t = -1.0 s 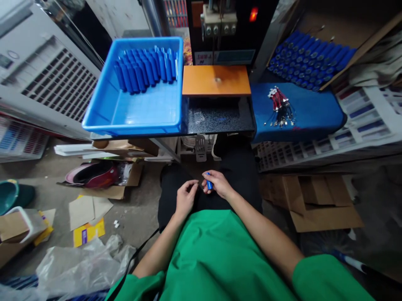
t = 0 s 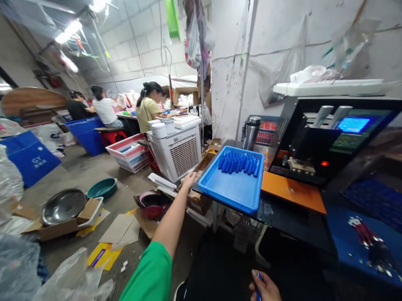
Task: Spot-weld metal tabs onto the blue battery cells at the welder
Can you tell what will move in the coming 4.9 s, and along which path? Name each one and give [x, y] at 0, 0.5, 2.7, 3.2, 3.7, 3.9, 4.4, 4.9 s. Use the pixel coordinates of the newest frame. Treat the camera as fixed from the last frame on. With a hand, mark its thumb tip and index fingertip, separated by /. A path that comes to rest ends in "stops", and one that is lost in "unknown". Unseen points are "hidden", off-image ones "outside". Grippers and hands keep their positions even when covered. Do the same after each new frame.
blue battery cell: [258, 288] [277, 270] hidden hidden [248, 263] [252, 259] stops
left hand: [197, 169]/[196, 171] [255, 263]/[253, 254] unknown
right hand: [252, 266]/[253, 272] [278, 251]/[270, 259] unknown

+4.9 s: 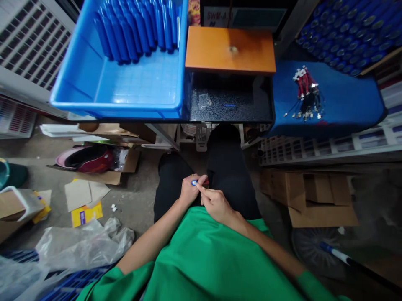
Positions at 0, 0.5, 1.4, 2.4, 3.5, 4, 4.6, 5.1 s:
left hand: [206, 176]/[205, 186] [204, 176]/[201, 188] [205, 176]/[205, 185] [207, 178]/[206, 186] [208, 175]/[203, 186] [207, 173]/[202, 186] [207, 172]/[205, 181] [203, 176]/[205, 173]

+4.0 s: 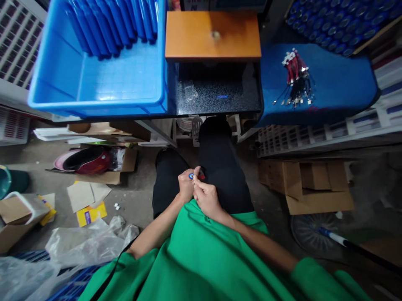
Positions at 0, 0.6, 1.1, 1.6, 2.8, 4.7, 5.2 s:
left hand: [200, 168]/[196, 181] [200, 167]/[199, 175] [196, 171]/[198, 168] [198, 171]/[199, 167] [197, 168]/[198, 167] [200, 177]/[204, 177] [198, 171]/[199, 169]

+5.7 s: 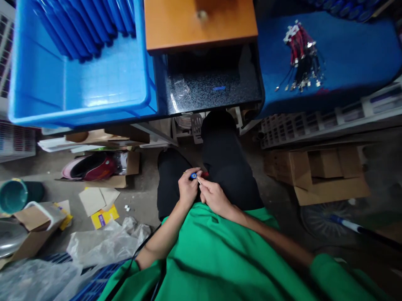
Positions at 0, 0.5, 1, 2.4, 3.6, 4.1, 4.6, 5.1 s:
right hand: [201, 184]/[194, 176] [200, 184]/[193, 176] [199, 184]/[193, 176] [201, 180]/[193, 174] [199, 185]/[192, 176] [201, 185]/[193, 176] [204, 181]/[197, 172] [201, 185]/[198, 192]

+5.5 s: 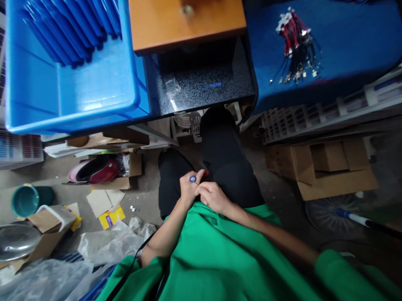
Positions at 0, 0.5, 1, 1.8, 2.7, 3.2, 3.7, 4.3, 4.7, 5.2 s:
blue battery cell: [193, 179] [191, 179] [192, 178] [192, 179] [193, 182] [196, 182] [191, 181] [191, 182] [191, 185] [187, 196]
left hand: [204, 171]/[199, 183] [201, 170]/[194, 183] [201, 170]/[194, 183] [200, 170]/[193, 183] [199, 174]/[194, 187] [203, 176]/[198, 188] [199, 172]/[194, 185] [199, 172]/[194, 184] [201, 180]/[197, 187] [195, 197]/[195, 196]
right hand: [200, 188]/[198, 197] [199, 187]/[196, 195] [199, 187]/[196, 196] [199, 187]/[196, 196] [200, 192]/[195, 201] [201, 187]/[199, 197] [202, 185]/[197, 188] [198, 191]/[200, 198] [198, 192]/[200, 198] [198, 197]/[198, 205]

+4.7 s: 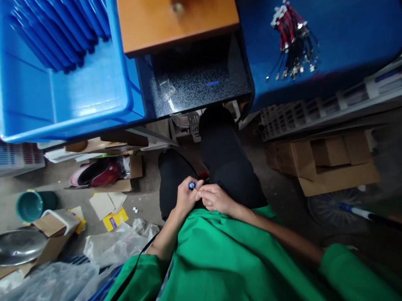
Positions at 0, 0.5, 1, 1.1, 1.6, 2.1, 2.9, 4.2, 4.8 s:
blue battery cell: [192, 186] [187, 197] [189, 199] [189, 199] [191, 201] [191, 201] [191, 204] [192, 200] [194, 202]
left hand: [201, 181]/[197, 188] [195, 198]/[196, 197] [197, 200]/[196, 201] [197, 200]/[196, 201] [197, 203]/[196, 204] [198, 203]/[196, 204] [200, 201]/[195, 209] [196, 199]/[198, 194] [199, 197]/[194, 206]
right hand: [198, 193]/[200, 199] [198, 198]/[199, 206] [201, 203]/[204, 211] [201, 204]/[203, 212] [201, 205]/[202, 215] [202, 205]/[203, 215] [203, 201]/[206, 210] [201, 194]/[197, 201] [199, 201]/[201, 214]

